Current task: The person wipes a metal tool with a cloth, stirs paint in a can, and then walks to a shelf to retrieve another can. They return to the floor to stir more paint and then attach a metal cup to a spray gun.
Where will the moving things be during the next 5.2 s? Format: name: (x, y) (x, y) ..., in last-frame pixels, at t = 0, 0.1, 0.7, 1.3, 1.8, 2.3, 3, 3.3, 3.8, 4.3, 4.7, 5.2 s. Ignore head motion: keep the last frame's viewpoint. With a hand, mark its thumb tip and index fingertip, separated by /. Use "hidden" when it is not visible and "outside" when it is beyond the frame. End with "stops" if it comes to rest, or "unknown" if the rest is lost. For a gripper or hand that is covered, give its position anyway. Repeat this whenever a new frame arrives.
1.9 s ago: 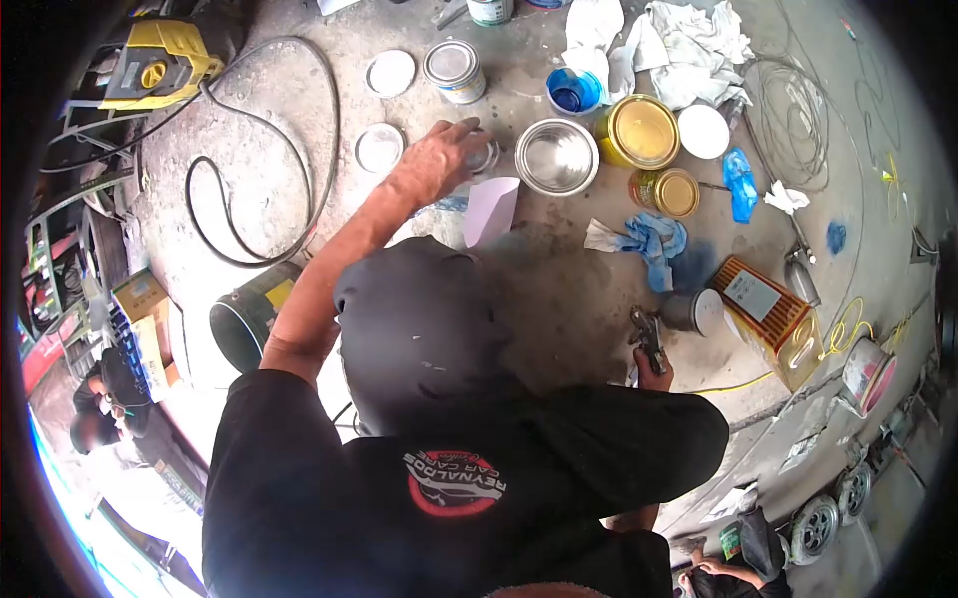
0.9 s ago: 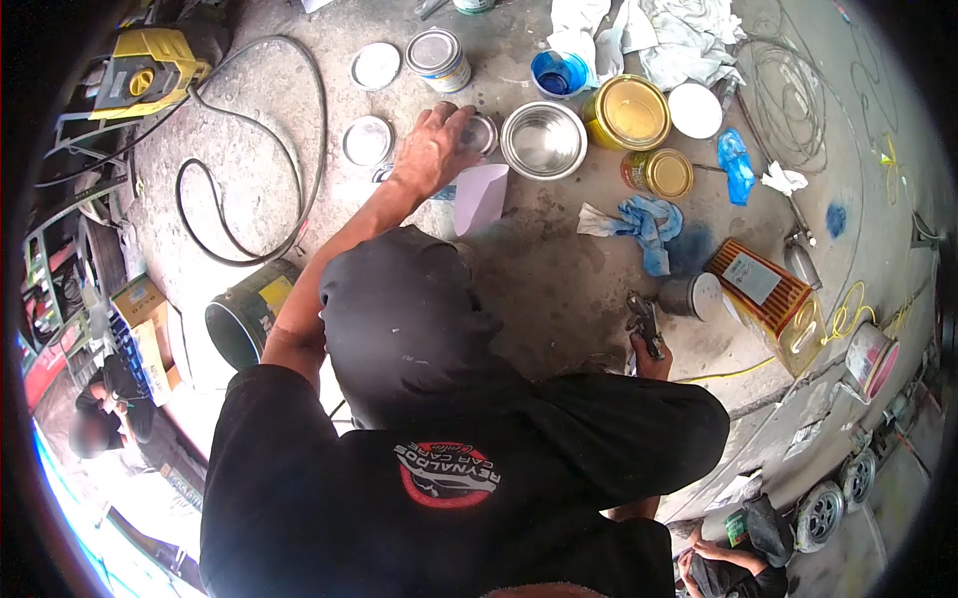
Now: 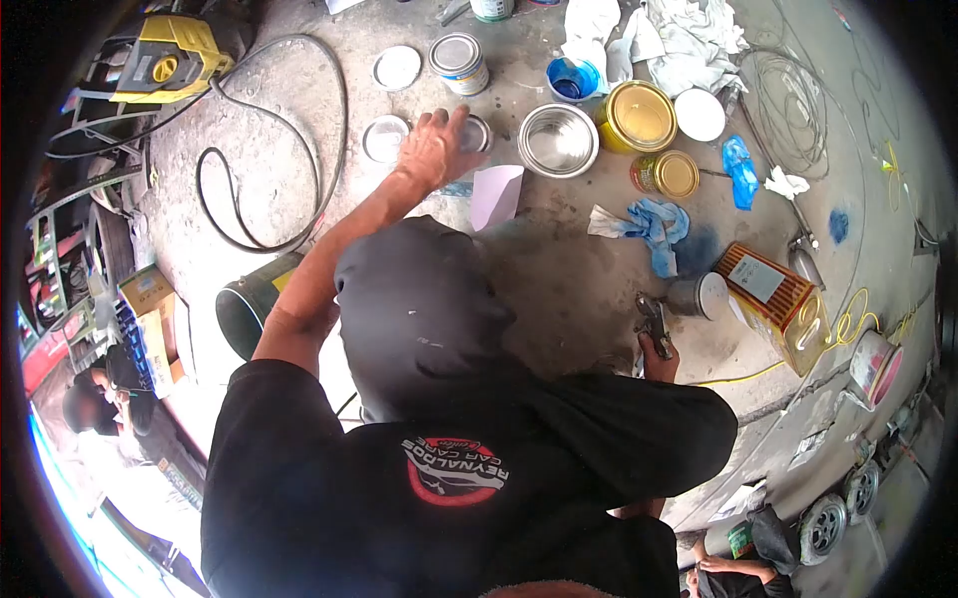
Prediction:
flat metal stirring stick: (458, 188) (458, 188) (458, 188) (458, 188) (458, 188) (458, 188) (424, 186) (426, 187) (359, 185) (401, 54) (596, 38) (709, 158)
blue-stained rag: (647, 227) (647, 227) (647, 227) (647, 227) (647, 227) (647, 227) (647, 227) (647, 227) (643, 223) (633, 237) (683, 222) (698, 239)
left hand: (480, 157)/(463, 107) (491, 149)/(474, 107) (506, 122)/(500, 108) (504, 116)/(507, 105) (387, 98)/(384, 87) (406, 142)/(385, 104) (385, 195)/(385, 162) (387, 200)/(392, 164) (350, 210)/(341, 185) (407, 96)/(446, 73) (636, 116)/(650, 111) (734, 130)/(708, 72)
right hand: (643, 335)/(646, 336) (643, 337)/(646, 338) (644, 335)/(644, 335) (643, 339)/(648, 336) (641, 340)/(651, 338) (649, 366)/(661, 360) (659, 383)/(658, 377) (708, 373)/(702, 360) (662, 249)/(679, 219) (657, 270)/(667, 261) (728, 293)/(738, 276) (730, 287)/(743, 283)

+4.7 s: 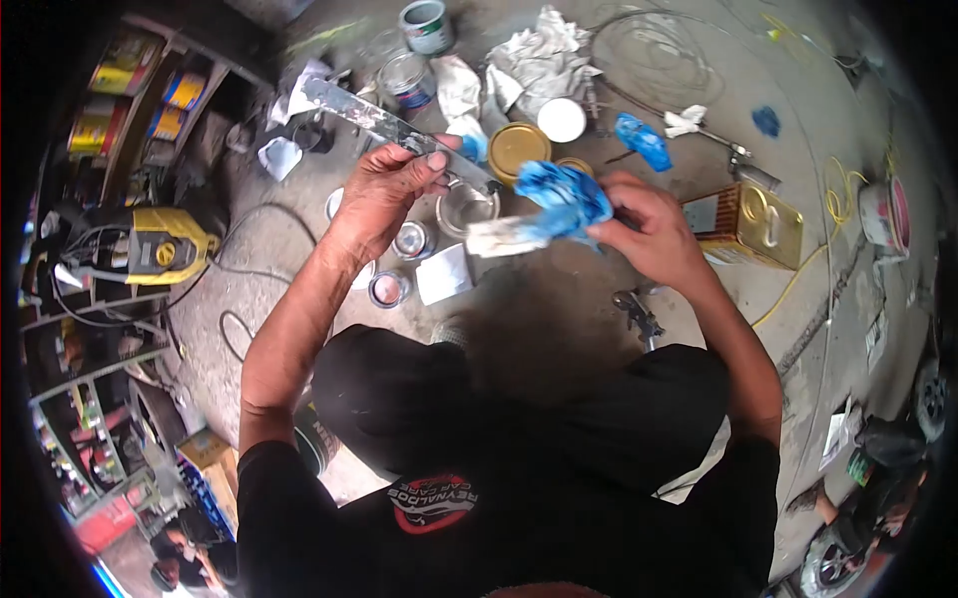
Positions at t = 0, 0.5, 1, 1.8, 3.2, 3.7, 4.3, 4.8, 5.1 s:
flat metal stirring stick: (398, 132) (485, 145) (496, 198) (481, 184) (581, 189) (566, 172) (563, 163) (575, 178) (562, 179)
blue-stained rag: (551, 205) (574, 210) (580, 208) (644, 172) (681, 153) (634, 167) (650, 156) (631, 182) (616, 178)
left hand: (434, 162)/(439, 153) (460, 127)/(443, 106) (499, 226)/(490, 220) (487, 219)/(474, 230) (597, 229)/(591, 251) (584, 223)/(580, 240) (577, 210)/(575, 231) (586, 225)/(579, 244) (584, 216)/(580, 238)
right hand: (597, 228)/(599, 211) (602, 224)/(614, 213) (646, 192)/(641, 191) (754, 169)/(748, 153) (737, 111)/(719, 111) (650, 136)/(644, 117) (673, 131)/(668, 102) (673, 118)/(661, 114) (636, 142)/(627, 132)

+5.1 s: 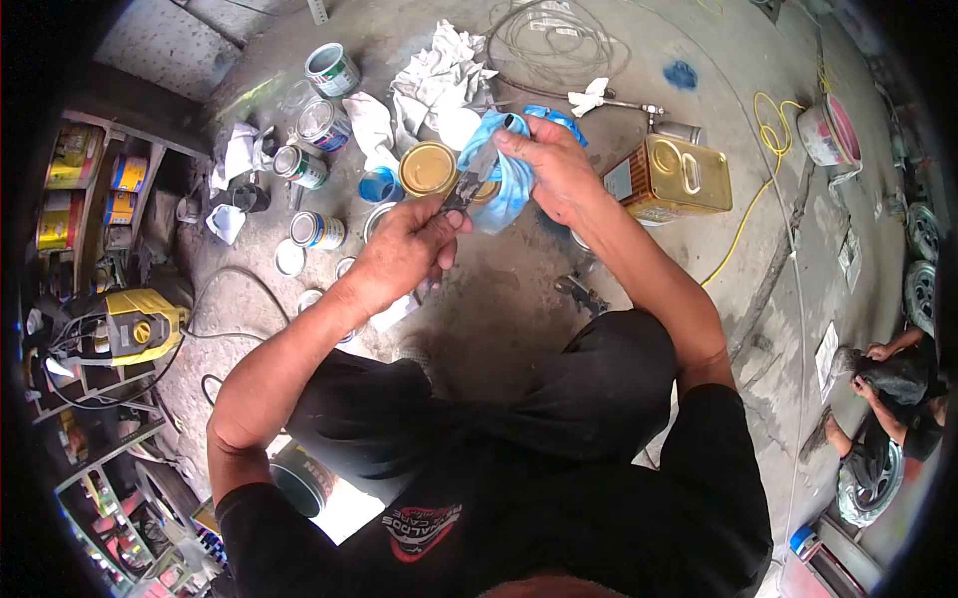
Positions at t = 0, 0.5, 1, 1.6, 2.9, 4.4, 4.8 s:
flat metal stirring stick: (469, 184) (447, 175) (436, 185) (434, 186) (456, 183) (435, 192) (432, 197)
blue-stained rag: (501, 169) (534, 147) (475, 162) (481, 158) (493, 175) (451, 206) (455, 209)
left hand: (460, 213)/(465, 234) (429, 216)/(416, 214) (432, 219)/(412, 204) (430, 219)/(411, 197) (446, 223)/(426, 203) (441, 219)/(421, 204) (441, 212)/(422, 200)
right hand: (499, 130)/(491, 124) (541, 97)/(535, 93) (488, 129)/(476, 111) (487, 127)/(487, 121) (506, 115)/(506, 114) (472, 165)/(457, 148) (458, 180)/(442, 166)

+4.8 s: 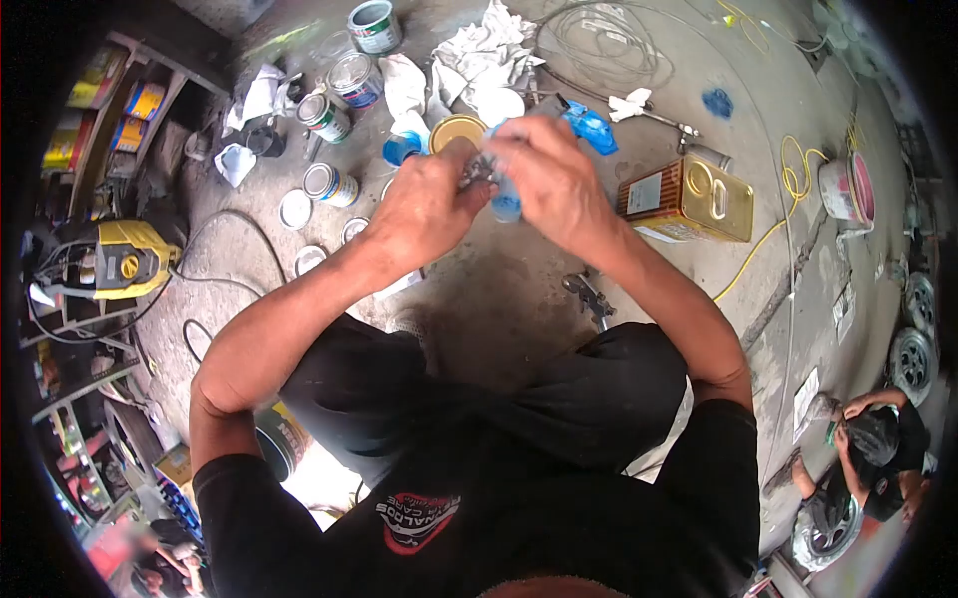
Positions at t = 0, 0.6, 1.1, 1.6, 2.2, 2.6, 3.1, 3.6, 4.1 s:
flat metal stirring stick: (479, 170) (505, 139) (502, 143) (509, 158) (505, 164) (500, 177) (402, 118) (512, 159) (571, 166)
blue-stained rag: (504, 187) (568, 141) (580, 158) (556, 165) (523, 162) (535, 167) (579, 167) (489, 243) (489, 243)
left hand: (487, 187)/(468, 172) (488, 187)/(476, 154) (478, 186)/(463, 161) (492, 194)/(472, 180) (494, 182)/(501, 212) (492, 185)/(495, 215) (399, 101)/(421, 125) (485, 174)/(481, 157) (302, 242)/(289, 233)
right hand: (514, 158)/(500, 140) (570, 98)/(569, 79) (612, 98)/(608, 92) (600, 102)/(598, 105) (559, 121)/(557, 95) (576, 112)/(580, 91) (599, 139)/(598, 115) (493, 143)/(475, 130) (582, 144)/(559, 145)

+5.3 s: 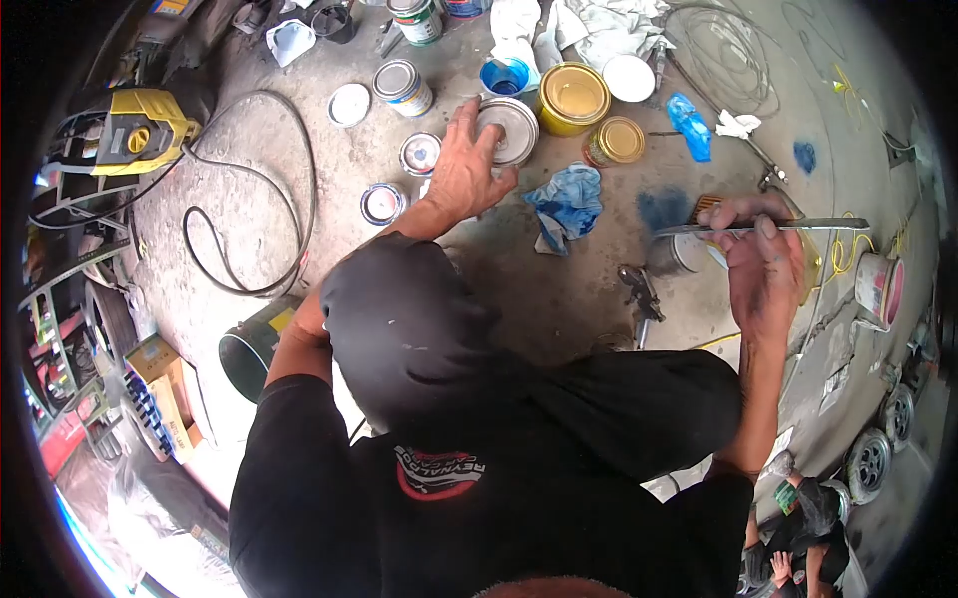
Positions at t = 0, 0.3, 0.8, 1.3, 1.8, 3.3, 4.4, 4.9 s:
flat metal stirring stick: (763, 226) (758, 227) (749, 231) (751, 227) (780, 238) (764, 246) (713, 172) (714, 164)
plastic cup of blue paint: (504, 76) (504, 76) (504, 76) (504, 76) (504, 76) (483, 27) (327, 26) (347, 9)
left hand: (511, 166)/(505, 127) (517, 165)/(514, 107) (521, 173)/(516, 122) outside (467, 5)/outside (490, 44)/(475, 4) (329, 23)/outside (360, 22)/outside
right hand: (764, 223)/(743, 203) (761, 224)/(739, 208) (754, 228)/(734, 212) (754, 225)/(732, 215) (772, 241)/(752, 228) (760, 249)/(746, 235) (709, 169)/(702, 173) (703, 162)/(696, 168)

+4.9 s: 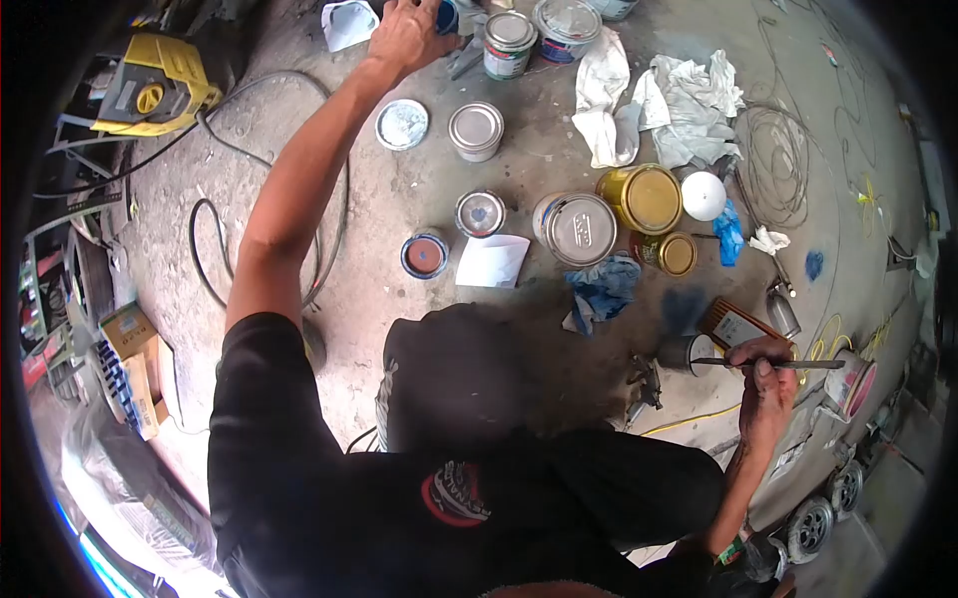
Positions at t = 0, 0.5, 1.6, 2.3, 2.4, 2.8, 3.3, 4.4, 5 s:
flat metal stirring stick: (769, 363) (772, 379) (774, 404) (773, 403) (780, 411) (782, 430) hidden (773, 411) (813, 384)
plastic cup of blue paint: (440, 18) (423, 29) (413, 25) stops
small open can of reddish paint: (424, 254) (424, 254) (419, 226) (417, 233) (417, 233) (426, 234) (490, 230) (476, 220) (433, 187)
small can with paint-spotted lid: (481, 214) (481, 214) (481, 214) (481, 214) (481, 214) (481, 214) (481, 214) (477, 237) (460, 207)
left hand: (451, 40)/outside (448, 31)/outside (428, 243)/(431, 199) (534, 191)/(528, 187) (534, 187)/(529, 182) (439, 247)/(411, 204) (500, 251)/(488, 194) (492, 245)/(465, 202) (471, 233)/(441, 171)
right hand: (763, 364)/(753, 354) (769, 381)/(757, 372) (773, 409)/(762, 393) (769, 410)/(760, 396) (770, 417)/(764, 400) (769, 434)/(765, 420) unknown

